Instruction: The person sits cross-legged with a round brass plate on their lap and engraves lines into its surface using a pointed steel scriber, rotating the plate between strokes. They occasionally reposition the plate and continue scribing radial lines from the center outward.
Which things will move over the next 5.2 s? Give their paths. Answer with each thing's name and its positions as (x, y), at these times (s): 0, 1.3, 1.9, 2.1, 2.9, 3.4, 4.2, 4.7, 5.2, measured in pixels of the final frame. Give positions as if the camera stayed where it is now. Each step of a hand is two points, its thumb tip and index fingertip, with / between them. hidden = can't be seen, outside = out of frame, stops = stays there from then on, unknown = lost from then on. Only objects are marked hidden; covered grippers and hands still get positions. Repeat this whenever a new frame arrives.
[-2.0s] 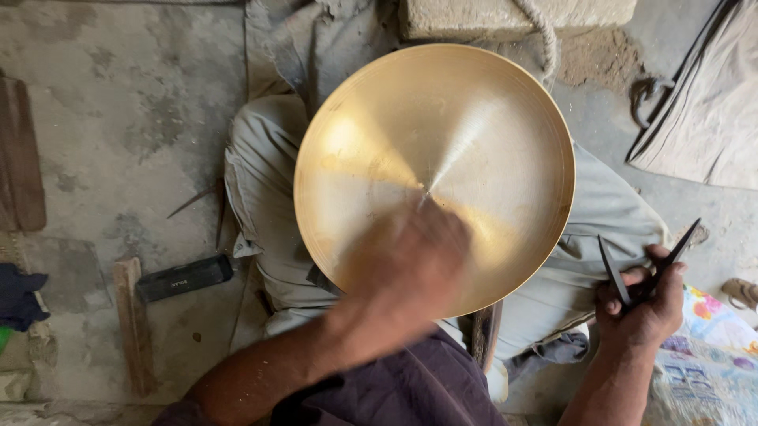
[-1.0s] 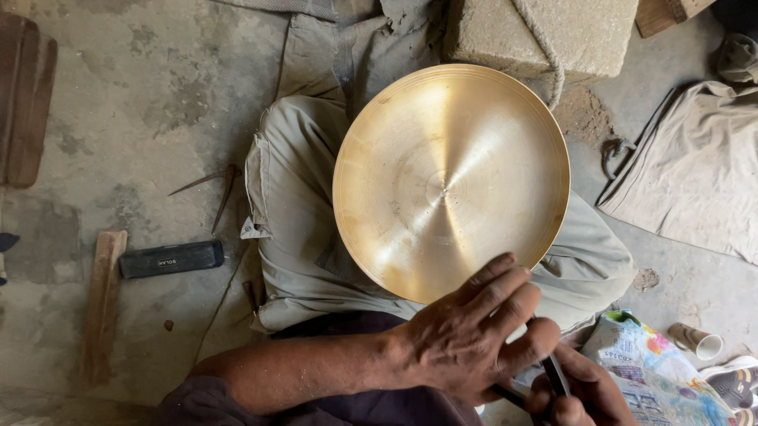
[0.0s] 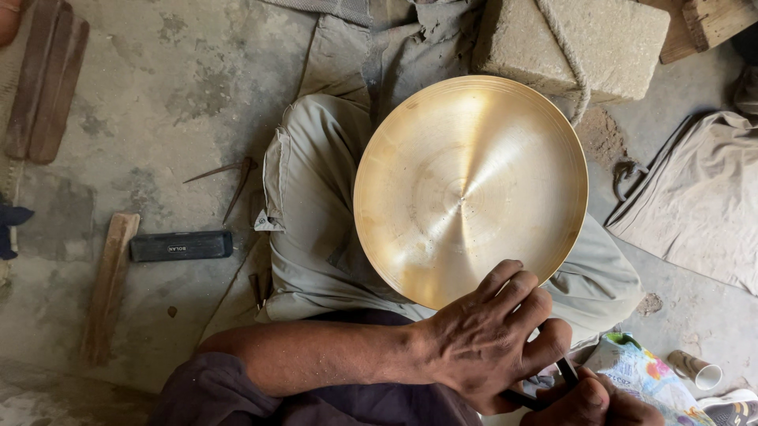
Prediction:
black steel dividers: (554, 385) hidden (520, 233) (541, 199) (524, 212) (526, 216) (529, 215) (483, 198) (466, 197)
left hand: (546, 400)/(547, 326) (500, 399)/(504, 379) (494, 227)/(497, 204) (496, 190)/(508, 175) (480, 201)/(495, 194) (480, 199)/(498, 193) (464, 191)/(484, 192) (419, 210)/(438, 215) (409, 220)/(423, 215)
right hand: (607, 382)/(591, 389) (499, 386)/(500, 400) (561, 216)/(527, 212) (636, 196)/(565, 216) (609, 213)/(547, 235) (616, 221)/(553, 242) (531, 195)/(526, 185) (469, 184)/(470, 198) (441, 177)/(453, 191)

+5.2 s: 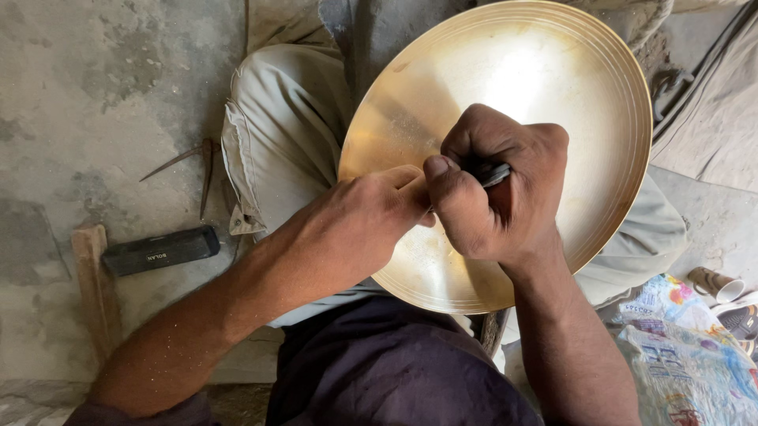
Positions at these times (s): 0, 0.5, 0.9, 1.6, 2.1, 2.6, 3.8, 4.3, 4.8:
black steel dividers: (480, 178) (498, 174) (537, 172) (681, 98) hidden hidden hidden hidden hidden
rusty brown dividers: (195, 161) (195, 161) (195, 161) (196, 163) (121, 164) (575, 164) (593, 198) (622, 247) (694, 271)
left hand: (411, 208)/(426, 198) (422, 205)/(439, 188) (446, 208)/(454, 190) (164, 144)/(156, 126) (109, 174)/(102, 172) (483, 175)/(504, 142) (475, 181)/(500, 154) (497, 229)/(500, 163) (329, 170)/(298, 138)
right hand: (448, 164)/(463, 177) (442, 157)/(484, 185) (504, 148)/(520, 169) outside/(729, 32) (558, 0)/outside (548, 174)/(545, 163) (558, 186)/(561, 186) (606, 231)/(622, 209) (732, 270)/(711, 257)

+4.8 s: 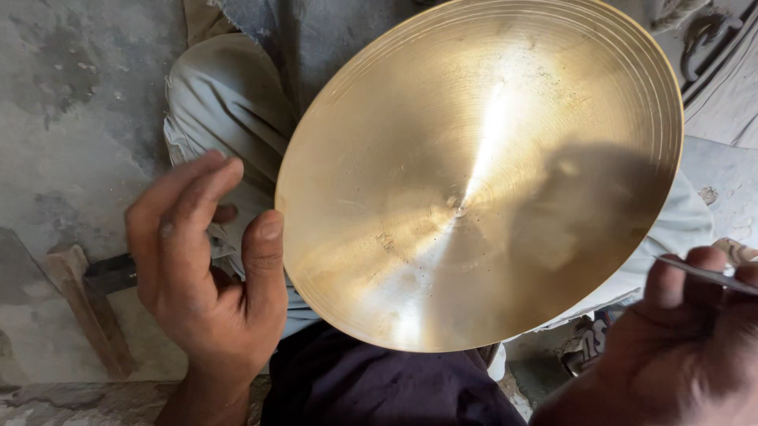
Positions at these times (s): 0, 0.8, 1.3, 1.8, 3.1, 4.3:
rusty brown dividers: (717, 278) (710, 293) (686, 324) (656, 340) (574, 269) (546, 284)
left hand: (277, 214)/(235, 179) (294, 175)/(248, 118) (301, 121)/(293, 75) (438, 232)/(412, 170) (453, 217)/(429, 157) (414, 261)/(441, 235)
right hand: outside/(740, 273) (716, 308)/(718, 301) (659, 330)/(671, 327) (679, 305)/(637, 278) (536, 253)/(568, 256) (602, 306)/(703, 236)

